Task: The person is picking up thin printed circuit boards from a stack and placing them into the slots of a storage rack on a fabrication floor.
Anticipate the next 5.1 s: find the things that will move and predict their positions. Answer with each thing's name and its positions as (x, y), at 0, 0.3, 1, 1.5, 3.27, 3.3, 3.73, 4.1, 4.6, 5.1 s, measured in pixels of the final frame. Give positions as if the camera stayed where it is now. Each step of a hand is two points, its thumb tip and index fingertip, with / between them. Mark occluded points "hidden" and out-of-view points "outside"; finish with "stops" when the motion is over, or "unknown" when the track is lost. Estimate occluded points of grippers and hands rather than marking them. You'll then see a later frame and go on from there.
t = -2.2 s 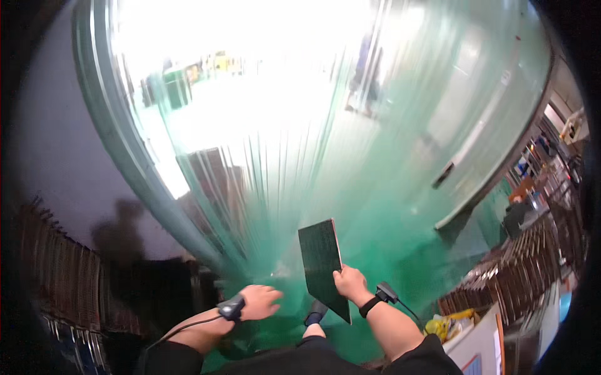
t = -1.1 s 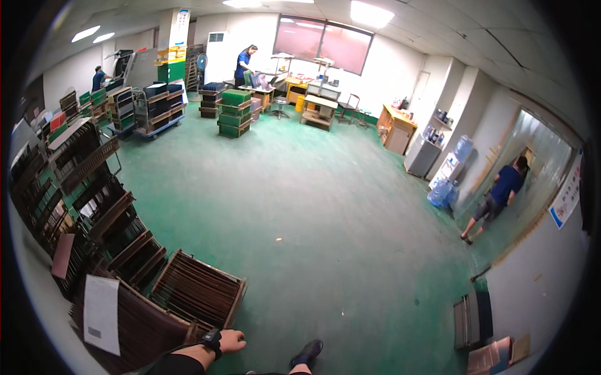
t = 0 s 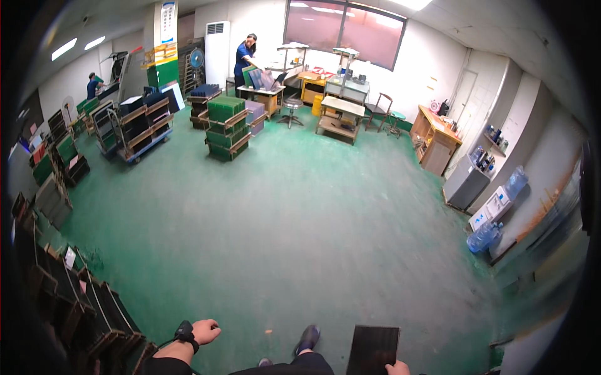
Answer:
black circuit board: (374, 351) (376, 301) (333, 144) (292, 103) (262, 64) (262, 63) (267, 54) (265, 51) (263, 55) (268, 59)
left hand: (220, 331)/(217, 326) (227, 311)/(221, 312) (262, 161)/(260, 166) (273, 99)/(283, 107) (262, 67)/(262, 69) (261, 67)/(261, 68) (253, 75)/(253, 77) (255, 77)/(254, 79) (255, 81)/(253, 84) (257, 85)/(256, 87)
right hand: (387, 365)/(390, 363) (390, 316)/(393, 316) (346, 153)/(348, 156) (310, 105)/(308, 103) (275, 64)/(273, 67) (275, 64)/(273, 66) (281, 53)/(279, 55) (273, 53)/(271, 54) (267, 57)/(267, 58) (270, 62)/(269, 63)

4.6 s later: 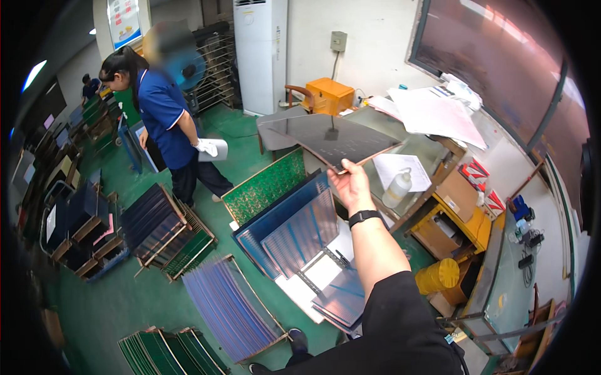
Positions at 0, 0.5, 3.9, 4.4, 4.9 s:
black circuit board: (331, 138) (356, 140) hidden hidden hidden
right hand: (345, 159)/(344, 160) (359, 163)/(357, 162) unknown

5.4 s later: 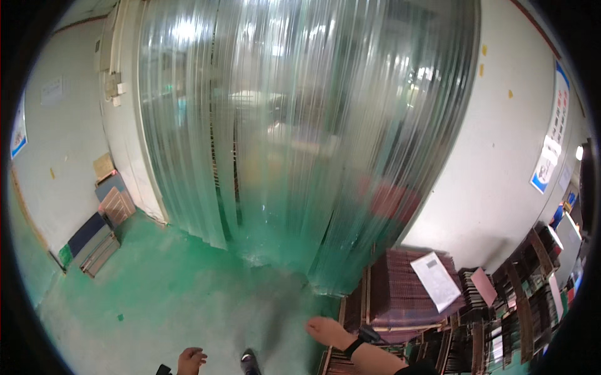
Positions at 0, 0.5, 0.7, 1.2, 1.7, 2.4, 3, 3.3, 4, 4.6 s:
clear plastic strip curtain: (296, 131) (296, 131) (319, 117) (256, 109) (214, 163) stops
left hand: (200, 352)/(202, 348) (318, 232)/(322, 230) (332, 206)/(337, 204) (297, 152)/(298, 150) (290, 167)/(287, 165) (357, 168)/(356, 169) (357, 157)/(355, 160) (355, 151)/(351, 154) (338, 134)/(336, 136) (317, 122)/(317, 124)
right hand: (307, 328)/(312, 329) (345, 239)/(346, 241) (329, 213)/(328, 214) (383, 205)/(384, 207) (397, 232)/(398, 234) (402, 184)/(402, 186) (407, 191)/(407, 191) (399, 162)/(400, 163) (356, 136)/(356, 137) (327, 112)/(327, 111)

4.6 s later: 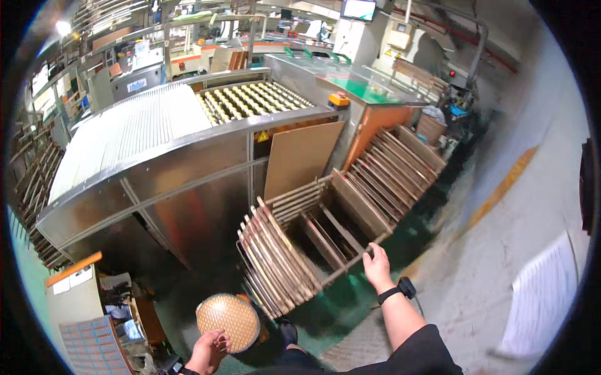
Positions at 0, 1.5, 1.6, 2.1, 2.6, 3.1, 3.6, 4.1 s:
slotted metal rack: (317, 234) (325, 189) (308, 194) (210, 262) (136, 348) outside hidden hidden
left hand: (215, 333)/(223, 331) (270, 195)/(269, 198) (240, 207)/(237, 206) (139, 336)/(135, 331) unknown
right hand: (366, 254)/(372, 243) (402, 175)/(402, 179) (394, 177)/(396, 180) (314, 184)/(314, 189) (203, 225)/(206, 231) (74, 314)/(80, 315) unknown

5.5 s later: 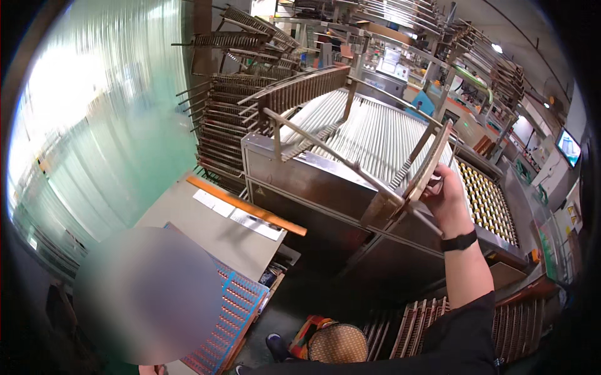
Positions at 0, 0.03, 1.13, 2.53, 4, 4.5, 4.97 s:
stack of blue and copper circuit boards: (211, 305) (211, 305) (193, 301) (192, 298) (150, 304) (151, 327) (143, 336)
left hand: (152, 358)/(151, 352) (154, 359)/(153, 353) (205, 373)/(203, 372) (195, 373)/(197, 373) (96, 333)/(91, 326) (101, 328)/(94, 291) (127, 350)/(104, 319)
right hand: (434, 168)/(427, 167) (433, 165)/(424, 165) (461, 187)/(452, 184) (251, 301)/(247, 303) (180, 343)/(167, 319) (176, 360)/(159, 339) (196, 360)/(183, 342)

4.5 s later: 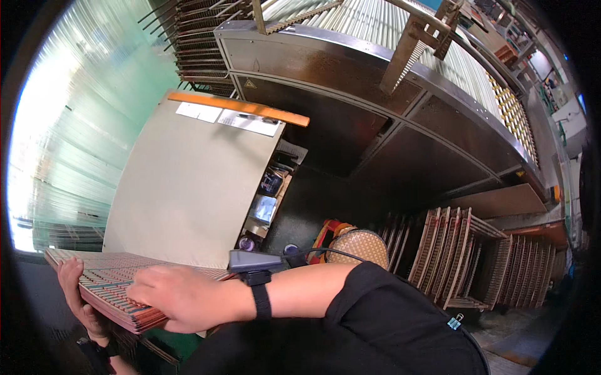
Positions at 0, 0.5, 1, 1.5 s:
stack of blue and copper circuit boards: (127, 286) (128, 299) (129, 301) (153, 299)
left hand: (86, 305)/(77, 264) (113, 322)/(90, 292) (107, 308)/(88, 299) (113, 342)/(90, 326)
right hand: (164, 318)/(139, 298) (194, 308)/(173, 289) (209, 309)/(184, 289) (247, 299)/(222, 285)

